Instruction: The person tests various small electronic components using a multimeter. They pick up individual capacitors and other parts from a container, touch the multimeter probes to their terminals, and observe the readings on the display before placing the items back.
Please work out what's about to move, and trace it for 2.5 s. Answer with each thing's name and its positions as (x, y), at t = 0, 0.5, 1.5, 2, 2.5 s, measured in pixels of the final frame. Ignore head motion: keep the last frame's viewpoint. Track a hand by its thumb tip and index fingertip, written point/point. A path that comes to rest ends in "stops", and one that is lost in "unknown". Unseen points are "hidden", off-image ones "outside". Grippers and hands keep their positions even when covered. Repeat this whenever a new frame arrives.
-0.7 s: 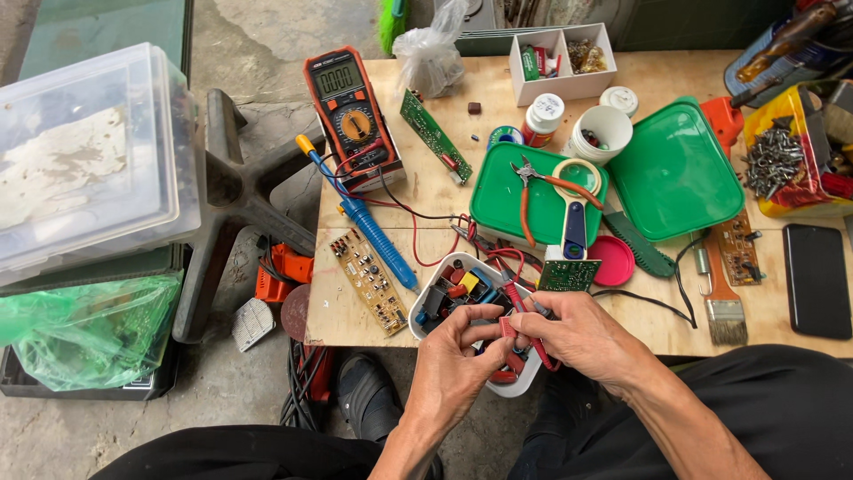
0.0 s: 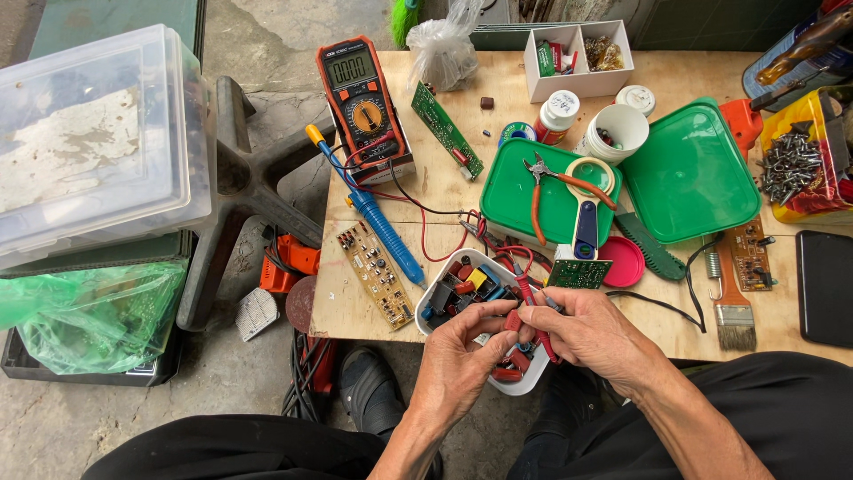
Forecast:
left hand: (517, 332)/(521, 306) (507, 328)/(517, 299) (503, 322)/(503, 297) (503, 323)/(505, 321) (497, 317)/(501, 319)

